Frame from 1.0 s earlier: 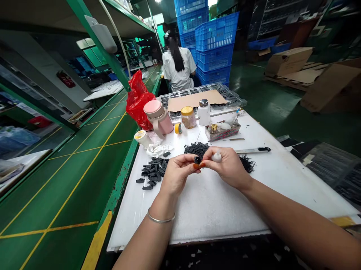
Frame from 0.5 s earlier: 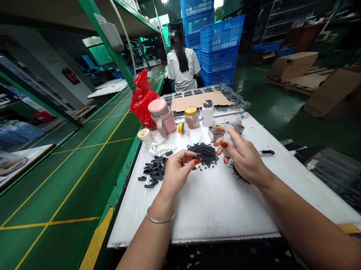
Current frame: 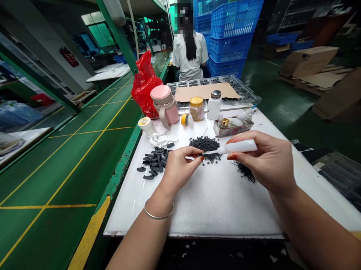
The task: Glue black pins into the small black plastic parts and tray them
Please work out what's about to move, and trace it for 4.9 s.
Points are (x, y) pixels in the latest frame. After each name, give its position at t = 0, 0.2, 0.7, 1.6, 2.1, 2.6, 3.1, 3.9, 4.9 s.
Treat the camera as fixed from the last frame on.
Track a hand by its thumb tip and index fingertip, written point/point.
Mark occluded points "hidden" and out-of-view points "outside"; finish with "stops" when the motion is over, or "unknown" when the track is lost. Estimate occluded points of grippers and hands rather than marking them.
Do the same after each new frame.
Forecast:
white glue bottle: (240, 147) (236, 149) (233, 150) (233, 152) (233, 152) (233, 152) (232, 152) (244, 142) (223, 164)
small black plastic part: (202, 154) (202, 156) (202, 156) (202, 156) (202, 157) (202, 156) (201, 157) (201, 156) (211, 166)
left hand: (203, 157)/(205, 153) (202, 159)/(206, 154) (202, 158)/(205, 155) (201, 159)/(205, 155) (201, 159)/(205, 155) (201, 159)/(205, 155) (201, 159)/(204, 155) (203, 159)/(205, 155) (215, 168)/(210, 165)
right hand: (226, 154)/(232, 145) (225, 152)/(229, 149) (222, 153)/(226, 151) (222, 154)/(225, 153) (222, 155)/(224, 153) (222, 155)/(224, 153) (221, 155)/(224, 153) (236, 144)/(235, 142) (208, 159)/(211, 170)

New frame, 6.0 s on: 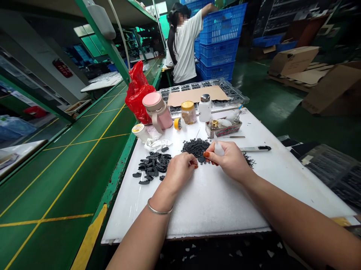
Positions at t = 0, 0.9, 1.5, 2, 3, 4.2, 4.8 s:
white glue bottle: (219, 149) (219, 156) (219, 155) (218, 154) (218, 154) (214, 156) (216, 150)
small black plastic part: (201, 159) (199, 164) (200, 166) (200, 164) (200, 164) (199, 166) (198, 153)
left hand: (194, 165)/(197, 167) (191, 157)/(191, 155) (195, 160)/(193, 156) (197, 160)/(193, 156) (199, 162)/(195, 159) (198, 161)/(195, 162) (203, 159)/(196, 151)
right hand: (201, 152)/(207, 158) (200, 160)/(206, 165) (199, 161)/(207, 166) (199, 160)/(207, 166) (198, 158)/(206, 165) (196, 160)/(204, 166) (199, 152)/(204, 159)

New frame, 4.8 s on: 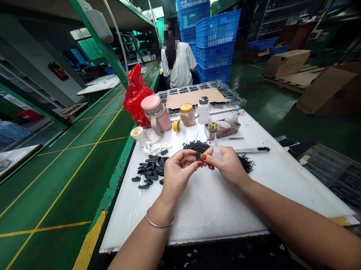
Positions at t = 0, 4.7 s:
white glue bottle: (217, 152) (283, 135)
left hand: (204, 162)/(197, 154) (149, 165)/(149, 160)
right hand: (200, 155)/(205, 162) (265, 135)/(263, 143)

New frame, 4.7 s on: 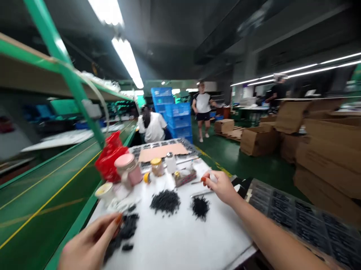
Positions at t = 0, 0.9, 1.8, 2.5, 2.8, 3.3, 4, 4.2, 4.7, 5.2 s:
white glue bottle: (213, 178) (183, 197) (191, 201) (186, 189) (178, 187) (183, 189) (181, 200) (181, 202) (175, 209) (172, 212)
left hand: (121, 221)/(120, 217) (127, 236)/(133, 236) (159, 202)/(161, 196) (155, 202)/(157, 194) (153, 202)/(155, 195) (159, 203)/(159, 197) (162, 206)/(163, 202) (162, 206)/(163, 201) (164, 207)/(164, 202) (165, 208)/(164, 204)
right hand: (204, 179)/(206, 185) (175, 196)/(178, 203) (194, 208)/(192, 208) (183, 196)/(179, 197) (168, 194)/(169, 196) (170, 196)/(172, 196) (169, 203)/(170, 203) (170, 205)/(170, 206) (166, 208)/(167, 212) (167, 211)/(166, 215)

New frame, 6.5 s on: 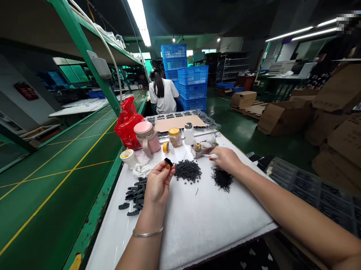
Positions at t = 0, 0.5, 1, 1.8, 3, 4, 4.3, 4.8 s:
white glue bottle: (214, 156) (212, 156) (201, 175) (202, 171) (203, 174) (222, 157) (215, 164) (199, 189)
small black plastic part: (168, 162) (171, 166) (172, 168) (177, 168) (180, 174) (165, 164) stops
thin metal awl: hidden hidden (184, 171) (186, 174) (189, 175) (218, 160) stops
thin black pin: (197, 191) (197, 191) (197, 191) (197, 191) (197, 191) (197, 191) (197, 191) (190, 183)
left hand: (172, 166)/(167, 162) (174, 169)/(171, 164) (177, 172)/(174, 165) (179, 171)/(177, 165) (183, 172)/(173, 155) (170, 168)/(167, 163) stops
right hand: (212, 162)/(209, 161) (201, 159)/(203, 162) (194, 173)/(193, 177) (192, 173)/(195, 181) (190, 176)/(194, 182) (224, 161)/(221, 161) (211, 166)/(207, 168) (200, 187)/(197, 192)

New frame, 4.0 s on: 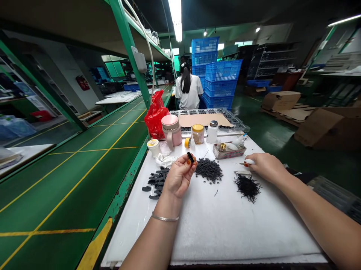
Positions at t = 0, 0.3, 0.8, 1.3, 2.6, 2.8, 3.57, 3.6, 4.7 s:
white glue bottle: (249, 161) (241, 167) (219, 190) (222, 170) (223, 177) (224, 177) (224, 178) (223, 178) (227, 165)
small black plastic part: (190, 157) (191, 158) (191, 158) (199, 160) (208, 165) (208, 165) (209, 166) (210, 167) (207, 164)
thin black pin: (216, 193) (216, 193) (211, 181) (205, 167) (212, 170) (212, 170) hidden hidden hidden
left hand: (194, 161)/(191, 156) (195, 161)/(191, 156) (195, 161)/(191, 157) (202, 164)/(199, 160) (211, 169)/(207, 165) (212, 170)/(208, 165) (211, 171)/(207, 166) (211, 171)/(207, 166) (209, 167)/(207, 166)
right hand: (250, 166)/(247, 165) (236, 169)/(231, 170) (221, 188)/(217, 191) (211, 171)/(209, 172) (219, 174)/(216, 173) (219, 174)/(215, 173) (219, 176)/(217, 175) (219, 176)/(217, 174) (212, 167)/(217, 165)

